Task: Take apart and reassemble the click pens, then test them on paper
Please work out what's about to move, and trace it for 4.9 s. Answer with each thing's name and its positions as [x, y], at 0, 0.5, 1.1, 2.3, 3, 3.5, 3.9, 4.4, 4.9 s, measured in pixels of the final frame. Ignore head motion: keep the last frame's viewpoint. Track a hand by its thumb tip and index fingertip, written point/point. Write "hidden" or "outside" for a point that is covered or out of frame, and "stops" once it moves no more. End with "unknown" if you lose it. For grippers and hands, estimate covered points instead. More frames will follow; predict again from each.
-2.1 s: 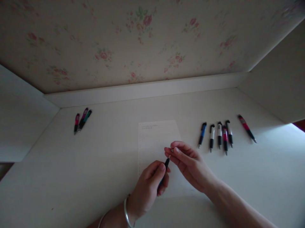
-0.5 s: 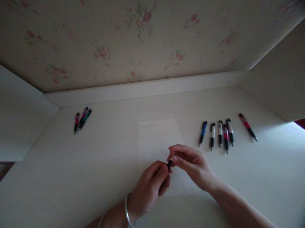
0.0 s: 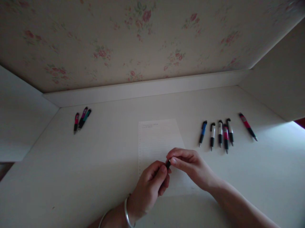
teal click pen: [167, 168] [167, 168] [168, 171] [169, 169] [170, 171] [169, 170] [169, 171] [168, 169] [176, 162]
left hand: [167, 164]/[169, 177] [169, 169]/[170, 172] [166, 166]/[167, 180] [167, 165]/[168, 177] [167, 166]/[167, 179] [167, 166]/[168, 178] [167, 167]/[168, 179] [168, 166]/[168, 178] [172, 173]/[178, 170]
right hand: [169, 159]/[166, 161] [169, 161]/[170, 164] [169, 164]/[174, 166] [173, 161]/[167, 160] [172, 162]/[174, 168] [173, 163]/[170, 164] [171, 163]/[171, 167] [169, 160]/[168, 168] [184, 138]/[180, 146]

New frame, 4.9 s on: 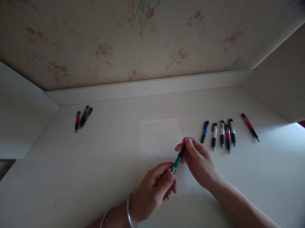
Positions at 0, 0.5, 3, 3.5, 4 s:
teal click pen: [178, 161] [178, 163] [177, 166] [182, 133] [171, 122]
left hand: [174, 173]/[180, 170] [172, 171]/[178, 179] unknown
right hand: [186, 138]/[181, 146] [194, 143]/[184, 146] [178, 150]/[172, 148] [163, 122]/[161, 132] [158, 126]/[157, 126]

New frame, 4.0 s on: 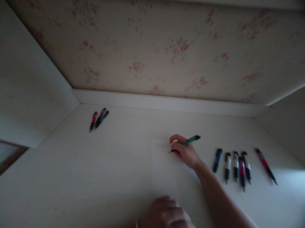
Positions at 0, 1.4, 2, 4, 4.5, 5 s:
teal click pen: [186, 143] [184, 141] [192, 143] [224, 166] stops
pink click pen: [93, 122] [93, 122] [93, 122] [93, 122] [101, 117] hidden
right hand: [172, 144]/[171, 143] [173, 140]/[173, 144] [177, 136]/[177, 138] [203, 176]/[194, 181] [204, 176]/[194, 183] [194, 169]/[187, 164]

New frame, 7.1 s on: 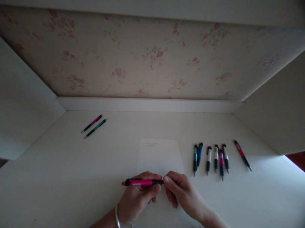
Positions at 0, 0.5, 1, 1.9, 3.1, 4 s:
pink click pen: [144, 182] [141, 181] [142, 177] [136, 195] [170, 166] [178, 179]
left hand: [161, 184]/[162, 180] [159, 181]/[158, 179] [158, 178]/[158, 180] [156, 184]/[152, 202] [158, 179]/[161, 184] [156, 180]/[157, 196]
right hand: [163, 174]/[168, 193] [162, 179]/[164, 195] [161, 180]/[162, 195] [159, 182]/[163, 199] [157, 182]/[159, 197] [166, 177]/[164, 188]

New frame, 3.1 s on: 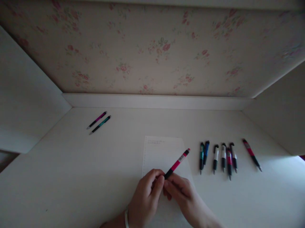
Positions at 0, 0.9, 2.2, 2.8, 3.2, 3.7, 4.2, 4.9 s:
pink click pen: [177, 164] [185, 177] [182, 177] [185, 176] [188, 184] [185, 185] [180, 171] [179, 170]
left hand: [165, 177]/[167, 181] [162, 177]/[163, 193] [168, 188]/[167, 205] [163, 180]/[165, 188] [162, 184]/[162, 201] [160, 173]/[158, 194] [161, 173]/[162, 190] [161, 172]/[162, 189]
right hand: [164, 179]/[165, 194] [173, 175]/[170, 185] [174, 182]/[174, 182] [172, 169]/[172, 181] [172, 179]/[171, 191] [170, 183]/[170, 180] [173, 174]/[173, 166] [177, 170]/[176, 157]

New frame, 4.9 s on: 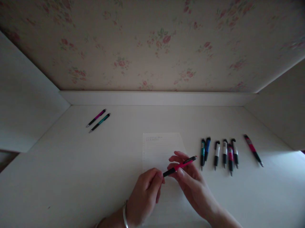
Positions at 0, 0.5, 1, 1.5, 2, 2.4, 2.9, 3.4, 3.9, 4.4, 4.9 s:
pink click pen: [180, 167] [180, 167] [181, 169] [181, 168] [180, 168] [181, 168] [180, 167] [179, 166] [181, 163] stops
silver pen tip cone: hidden hidden hidden hidden hidden hidden hidden hidden [158, 167] [152, 159] [152, 161]
left hand: [162, 169]/[163, 186] [162, 170]/[164, 187] [163, 170]/[164, 187] [162, 170]/[164, 186] [163, 170]/[163, 187] [163, 170]/[163, 186] [162, 169]/[162, 185] [160, 167]/[161, 181] [162, 166]/[162, 167] [153, 161]/[154, 159] [153, 165]/[153, 160]
right hand: [178, 167]/[177, 154] [180, 164]/[178, 155] [182, 164]/[181, 153] [182, 165]/[181, 156] [183, 165]/[180, 157] [183, 166]/[182, 155] [182, 164]/[183, 155] [182, 165]/[183, 161] [186, 159]/[185, 159] stops

